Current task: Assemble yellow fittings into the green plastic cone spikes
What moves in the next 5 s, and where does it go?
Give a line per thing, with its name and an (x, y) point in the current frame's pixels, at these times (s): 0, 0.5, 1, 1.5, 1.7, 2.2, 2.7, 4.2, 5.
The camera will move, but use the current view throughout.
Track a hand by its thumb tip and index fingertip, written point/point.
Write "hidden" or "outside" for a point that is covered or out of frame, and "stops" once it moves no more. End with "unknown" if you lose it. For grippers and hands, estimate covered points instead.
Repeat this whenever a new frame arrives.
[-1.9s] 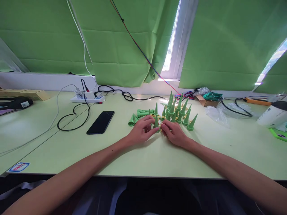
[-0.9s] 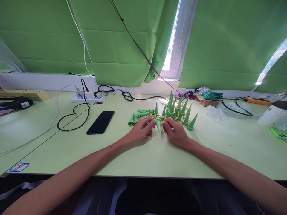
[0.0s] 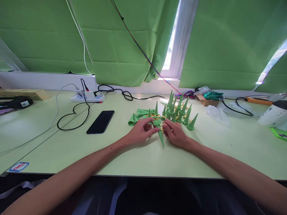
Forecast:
green plastic cone spike: (159, 130) (158, 126) (158, 122) (155, 124) (155, 125) (157, 127) (157, 126) (157, 129) (158, 131)
left hand: (161, 128)/(157, 127) (158, 128)/(159, 123) (160, 127)/(153, 129) (154, 116)/(156, 135) (154, 118)/(155, 135) (157, 123)/(152, 135) (160, 131)/(161, 130) (157, 120)/(156, 136) (159, 125)/(155, 133)

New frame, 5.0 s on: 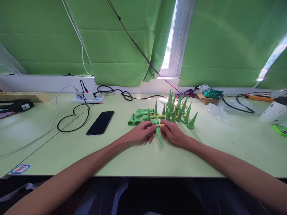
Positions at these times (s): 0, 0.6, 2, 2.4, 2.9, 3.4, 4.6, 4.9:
green plastic cone spike: (158, 131) (158, 129) (159, 124) (158, 126) stops
left hand: (159, 124)/(155, 133) (161, 129)/(156, 131) (156, 123)/(153, 124) (160, 124)/(154, 133) (159, 126)/(155, 132) (160, 129)/(158, 133) (160, 129)/(154, 135) (160, 127)/(159, 127)

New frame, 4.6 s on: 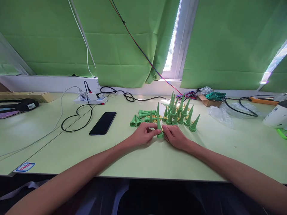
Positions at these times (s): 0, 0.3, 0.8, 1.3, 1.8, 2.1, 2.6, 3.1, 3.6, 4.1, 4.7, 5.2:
green plastic cone spike: (160, 129) (159, 129) (158, 130) (157, 129) (157, 129) (157, 129) (157, 129) (157, 129) (157, 129) (157, 128) (152, 124) (151, 129)
left hand: (162, 131)/(156, 136) (162, 128)/(161, 128) (160, 125)/(159, 131) (160, 126)/(160, 132) (161, 126)/(160, 134) (160, 126)/(160, 133) (160, 126)/(160, 134) (160, 126)/(161, 134) (161, 126)/(160, 134) (160, 126)/(160, 133) (157, 122)/(155, 125) (153, 118)/(151, 115)
right hand: (162, 126)/(167, 136) (161, 126)/(169, 135) (159, 131)/(169, 136) (159, 134)/(166, 140) (158, 135)/(163, 141) (158, 135)/(163, 140) (157, 135)/(161, 139) (157, 135)/(161, 139) (158, 135)/(162, 139) (158, 135)/(162, 139) (160, 133)/(164, 130) (162, 130)/(162, 126)

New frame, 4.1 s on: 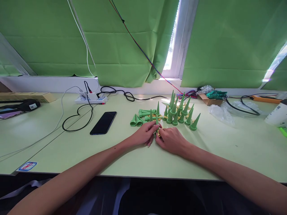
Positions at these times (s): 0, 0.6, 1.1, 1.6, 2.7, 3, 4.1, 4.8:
green plastic cone spike: (157, 127) (152, 124) (151, 128) stops
left hand: (161, 125)/(160, 133) (157, 121)/(155, 124) (153, 117)/(151, 114) (152, 117)/(149, 117) (155, 119)/(153, 121) (155, 119)/(154, 121) (155, 121)/(155, 122) (156, 123)/(156, 128)
right hand: (158, 134)/(162, 138) (160, 132)/(164, 129) (162, 129)/(162, 125) (164, 127)/(159, 121) (163, 126)/(160, 123) (165, 126)/(161, 124) (163, 124)/(160, 122) (161, 127)/(158, 124)

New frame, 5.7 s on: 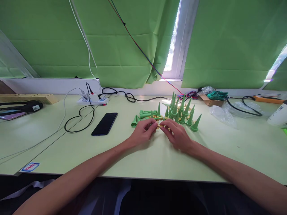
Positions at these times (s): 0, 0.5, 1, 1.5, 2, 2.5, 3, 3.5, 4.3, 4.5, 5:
left hand: (159, 123)/(156, 131) (155, 119)/(153, 125) (158, 125)/(155, 122) (159, 129)/(157, 129) (160, 127)/(158, 127) (162, 129)/(159, 129) stops
right hand: (163, 128)/(160, 128) (164, 126)/(161, 126) (166, 123)/(164, 124) (166, 123)/(164, 126) (165, 124)/(163, 127) (163, 126)/(161, 128) (163, 125)/(161, 128) (163, 125)/(163, 130) (163, 126)/(161, 128) (163, 126)/(163, 131) (163, 124)/(168, 132)

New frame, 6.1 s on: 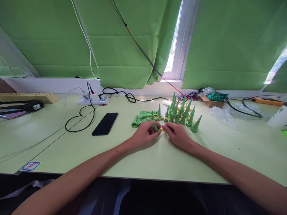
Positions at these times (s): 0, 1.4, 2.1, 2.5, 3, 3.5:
left hand: (161, 131)/(160, 130) (164, 129)/(159, 128) (164, 131)/(161, 130) (163, 128)/(159, 127) (164, 129)/(159, 126) (163, 128)/(157, 125)
right hand: (163, 126)/(171, 133) (163, 127)/(162, 130) (162, 126)/(170, 136) (162, 128)/(162, 131) (162, 127)/(169, 136) (162, 131)/(163, 134)

